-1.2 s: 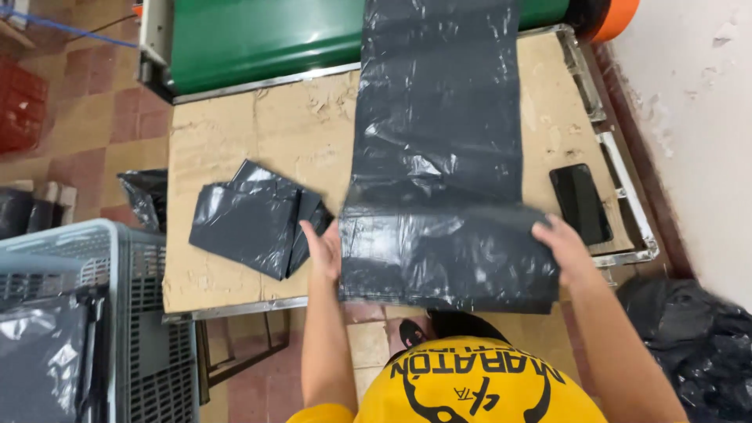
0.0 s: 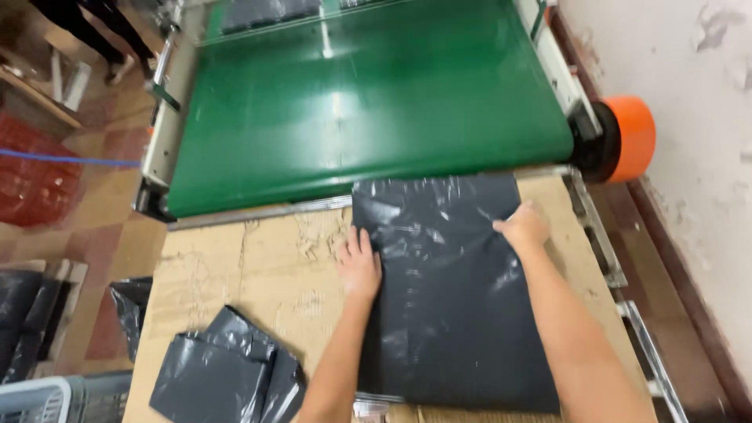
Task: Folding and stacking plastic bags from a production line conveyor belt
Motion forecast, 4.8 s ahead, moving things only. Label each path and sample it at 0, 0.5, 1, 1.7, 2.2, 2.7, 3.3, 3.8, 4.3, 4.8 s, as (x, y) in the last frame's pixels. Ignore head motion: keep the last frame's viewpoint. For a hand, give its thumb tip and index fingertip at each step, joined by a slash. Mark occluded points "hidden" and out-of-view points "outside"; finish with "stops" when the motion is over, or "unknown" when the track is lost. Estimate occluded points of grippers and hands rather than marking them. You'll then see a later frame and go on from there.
black plastic bag batch: (452, 288) (445, 289) (457, 337) (450, 342) (451, 350) (487, 373) (410, 398) (357, 381) (231, 386) (252, 363)
pile of folded black bags: (226, 374) (226, 374) (226, 374) (226, 374) (226, 374) (226, 374) (226, 374) (213, 402) (238, 378) (254, 360)
left hand: (378, 251)/(370, 230) (438, 282)/(438, 269) (363, 283)/(356, 276) (384, 416)/(382, 383) (395, 407)/(391, 401) (429, 345)/(439, 352) (369, 389)/(359, 383) (159, 393)/(161, 380) (169, 327)/(186, 329) (147, 378)/(129, 353)
right hand: (493, 220)/(529, 203) (481, 209)/(498, 198) (561, 376)/(547, 374) (450, 377)/(461, 341) outside/(408, 385) (543, 422)/outside (457, 378)/(471, 371) (380, 397)/(386, 388) (264, 359)/(268, 342) (244, 345)/(258, 318)

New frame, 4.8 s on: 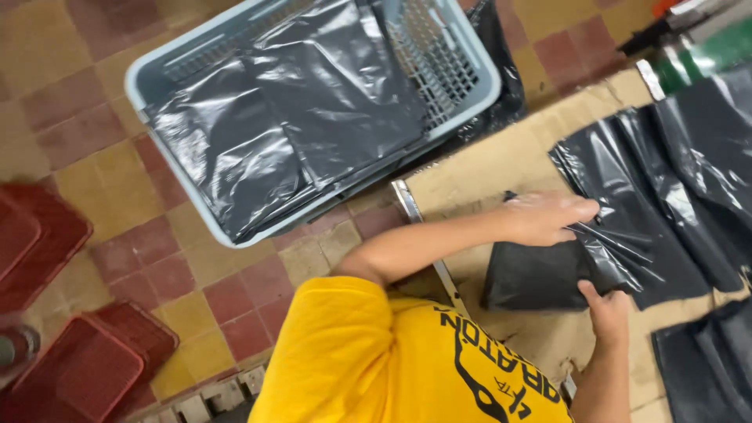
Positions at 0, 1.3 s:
glossy black plastic bag batch: (664, 188) (697, 201)
left hand: (573, 232)/(598, 203) (565, 278)/(564, 274)
right hand: (577, 271)/(603, 271) (667, 299)/(676, 305)

